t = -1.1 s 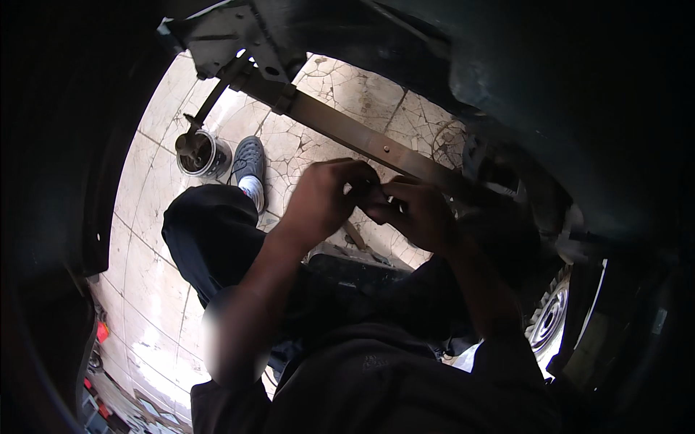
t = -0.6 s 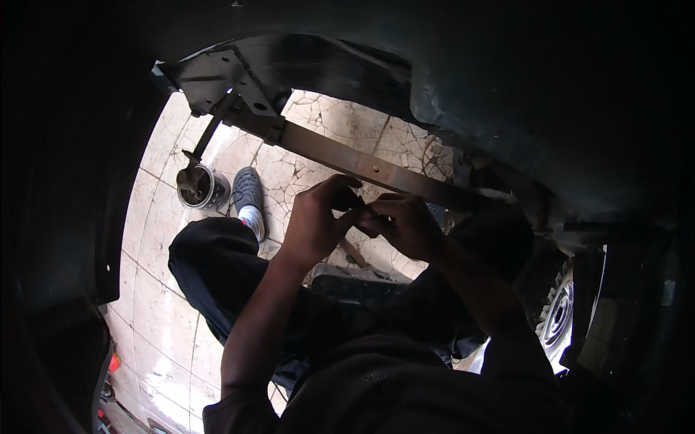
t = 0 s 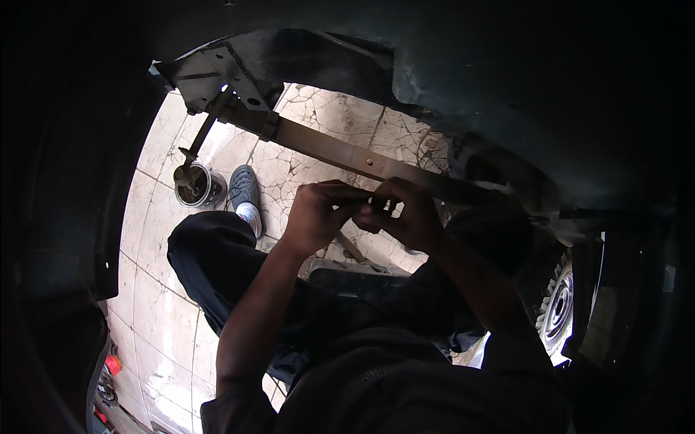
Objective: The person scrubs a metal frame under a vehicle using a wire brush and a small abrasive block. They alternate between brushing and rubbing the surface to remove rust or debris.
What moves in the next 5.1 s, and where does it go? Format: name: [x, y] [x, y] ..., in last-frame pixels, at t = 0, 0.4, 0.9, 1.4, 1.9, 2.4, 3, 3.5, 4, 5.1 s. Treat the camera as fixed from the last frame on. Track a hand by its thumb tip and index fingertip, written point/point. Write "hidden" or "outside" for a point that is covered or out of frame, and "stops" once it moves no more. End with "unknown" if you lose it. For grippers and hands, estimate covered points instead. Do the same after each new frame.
small abrasive block: [369, 206] [371, 182] [369, 178] [373, 188] [376, 198] [394, 176] [380, 165] [356, 156] [353, 156] [347, 159]
left hand: [363, 209]/[367, 196] [368, 185]/[369, 171] [368, 181]/[367, 163] [373, 191]/[375, 181] [375, 200]/[374, 197] [337, 170]/[345, 173] [322, 183]/[314, 180] [309, 187]/[296, 171] [308, 190]/[296, 177] [308, 117]/[290, 119]
right hand: [362, 219]/[376, 203] [365, 205]/[371, 168] [371, 200]/[372, 176] [380, 198]/[378, 191] [379, 208]/[380, 203] [394, 175]/[392, 177] [373, 163]/[374, 161] [352, 158]/[354, 152] [354, 157]/[353, 151] [345, 160]/[346, 156]

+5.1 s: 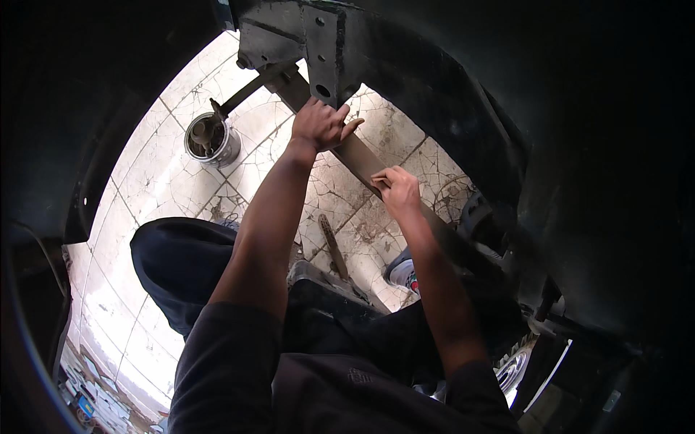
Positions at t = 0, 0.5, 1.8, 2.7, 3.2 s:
small abrasive block: [378, 181] [384, 188] [390, 195] [371, 174] [378, 183]
right hand: [375, 182]/[377, 178] [377, 188]/[378, 182] [386, 195]/[387, 188] [367, 174]/[367, 169] [375, 183]/[375, 177]

